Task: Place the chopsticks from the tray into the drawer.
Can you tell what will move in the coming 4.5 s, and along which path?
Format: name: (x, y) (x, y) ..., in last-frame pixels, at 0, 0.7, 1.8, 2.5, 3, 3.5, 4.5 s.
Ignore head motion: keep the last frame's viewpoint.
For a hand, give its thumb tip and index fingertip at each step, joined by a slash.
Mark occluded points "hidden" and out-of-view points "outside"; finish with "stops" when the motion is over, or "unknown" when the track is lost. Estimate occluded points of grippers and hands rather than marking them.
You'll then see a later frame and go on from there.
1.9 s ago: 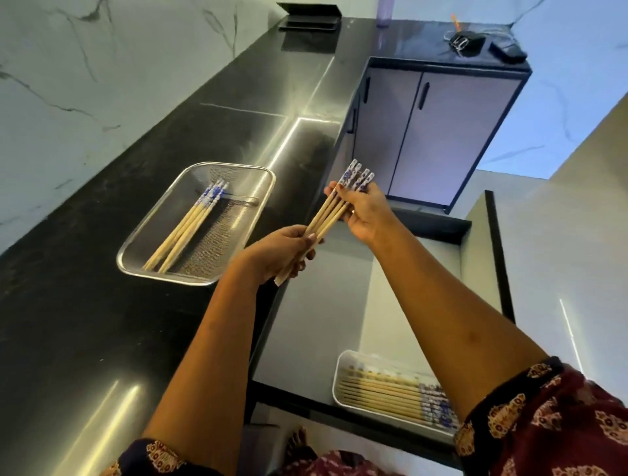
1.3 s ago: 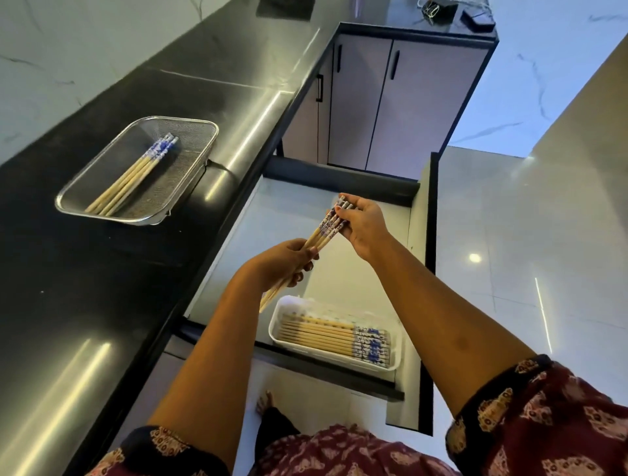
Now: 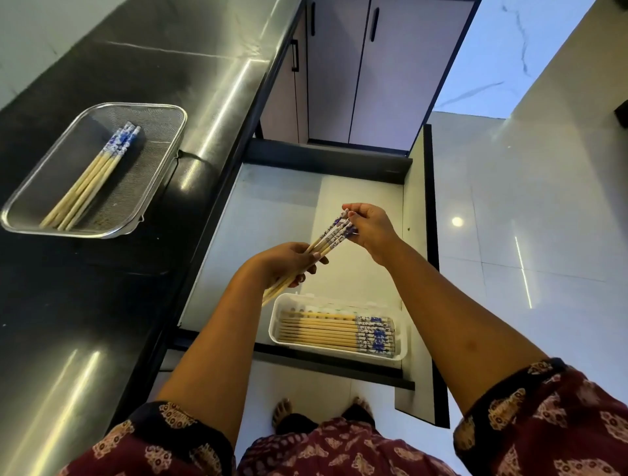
bunch of wooden chopsticks with blue patterned tops: (308, 256) (325, 318) (333, 315) (335, 314) (336, 315) (335, 315) hidden
left hand: (319, 252)/(326, 264) (336, 321)/(337, 312) (312, 320)/(320, 305) (316, 316)/(324, 312) (310, 317)/(318, 315) (305, 315)/(317, 313) (102, 194)/(107, 186)
right hand: (350, 216)/(344, 209) (347, 316)/(343, 311) (361, 319)/(355, 316) (358, 323)/(348, 310) (354, 324)/(348, 315) (346, 323)/(344, 319) (134, 169)/(145, 170)

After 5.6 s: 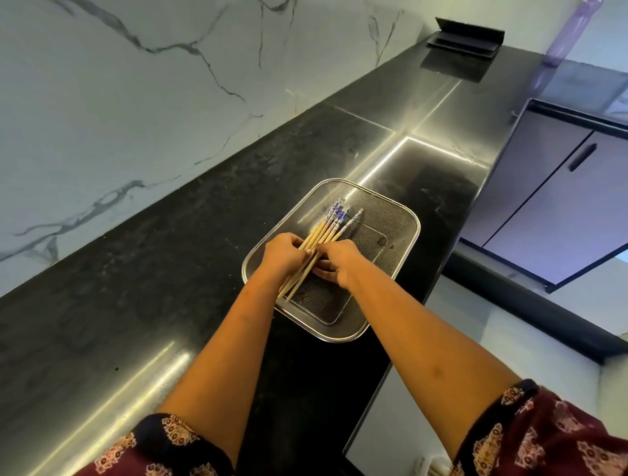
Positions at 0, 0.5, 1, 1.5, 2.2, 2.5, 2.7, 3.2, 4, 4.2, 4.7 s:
bunch of wooden chopsticks with blue patterned tops: (320, 250) (323, 254) (334, 257) (332, 259) (331, 257) (368, 274) (412, 315) (482, 395) (533, 468) outside outside
left hand: (311, 249)/(306, 244) (302, 246)/(303, 233) (302, 250)/(300, 242) (311, 248)/(304, 241) (308, 234)/(314, 236) (341, 220)/(351, 228) (378, 230)/(365, 212) (419, 332)/(391, 307) (465, 427)/(444, 412) (488, 447)/(492, 444) (465, 474)/(445, 456)
right hand: (316, 250)/(314, 249) (310, 252)/(311, 245) (328, 244)/(325, 248) (328, 254)/(320, 248) (328, 239)/(318, 239) (348, 251)/(336, 248) (393, 302)/(379, 303) (563, 410)/(520, 428) outside outside/(559, 462) (592, 466)/(577, 459)

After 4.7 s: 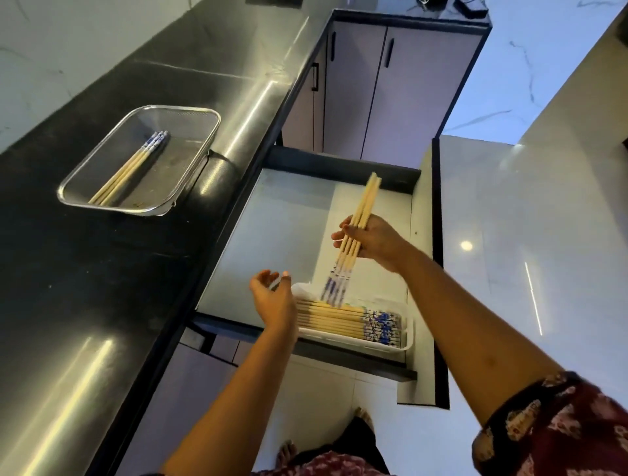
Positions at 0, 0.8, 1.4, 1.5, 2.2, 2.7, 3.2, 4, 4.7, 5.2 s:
bunch of wooden chopsticks with blue patterned tops: (353, 239) (330, 316) (335, 316) (336, 317) (336, 315) (338, 312) (342, 315) hidden hidden hidden
left hand: (285, 273)/(271, 270) (295, 306)/(302, 306) (301, 319)/(310, 317) (303, 317)/(312, 315) (312, 320)/(320, 314) (319, 312)/(317, 308) (327, 314)/(324, 315) (314, 293)/(315, 295) (95, 168)/(97, 162) (124, 178)/(123, 178)
right hand: (345, 227)/(340, 228) (330, 327)/(330, 325) (337, 330)/(334, 323) (339, 328)/(334, 323) (341, 324)/(335, 321) (342, 318)/(341, 316) (348, 320)/(352, 319) (324, 300)/(327, 308) (116, 167)/(114, 168) (130, 179)/(117, 176)

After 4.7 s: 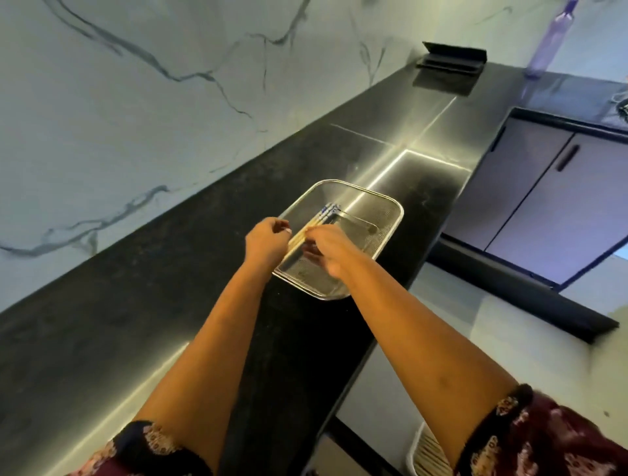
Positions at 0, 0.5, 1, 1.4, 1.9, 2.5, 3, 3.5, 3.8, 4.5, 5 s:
bunch of wooden chopsticks with blue patterned tops: (303, 235) (300, 233) (345, 246) (432, 354) (476, 440) outside outside outside outside hidden hidden
left hand: (287, 231)/(288, 223) (297, 237)/(294, 235) (352, 252)/(357, 264) (434, 365)/(437, 386) (486, 446)/(485, 464) outside outside (463, 468)/(472, 470) (462, 472)/(468, 471) outside outside
right hand: (306, 236)/(301, 234) (302, 240)/(296, 237) (358, 233)/(351, 232) (467, 316)/(482, 302) (517, 408)/(511, 410) outside outside outside outside outside outside

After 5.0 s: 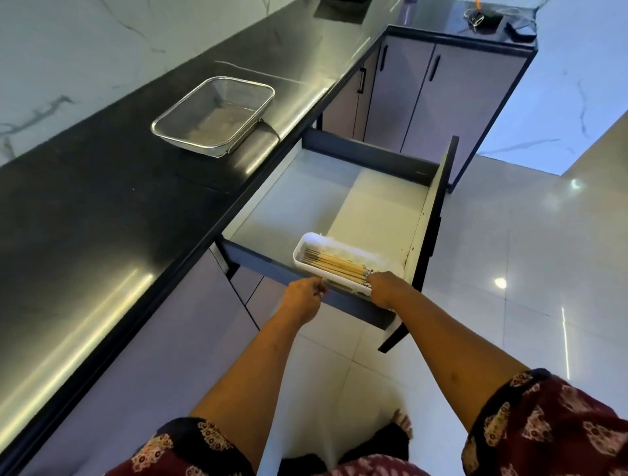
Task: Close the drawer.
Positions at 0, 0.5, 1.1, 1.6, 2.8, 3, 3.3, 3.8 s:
wide kitchen drawer with black edges: (339, 218) (339, 218) (339, 218) (350, 213) (290, 193) (283, 193) (283, 191) (279, 199)
left hand: (320, 290)/(324, 288) (344, 288)/(335, 270) (359, 283)/(353, 275) (423, 261)/(396, 248) (292, 211)/(262, 196) (271, 212)/(254, 181) (282, 211)/(274, 213) (274, 219)/(252, 216)
right hand: (374, 295)/(369, 282) (371, 291)/(358, 288) (373, 284)/(365, 286) (413, 232)/(432, 211) (319, 184)/(306, 165) (309, 174)/(283, 141) (287, 194)/(288, 192) (296, 184)/(268, 181)

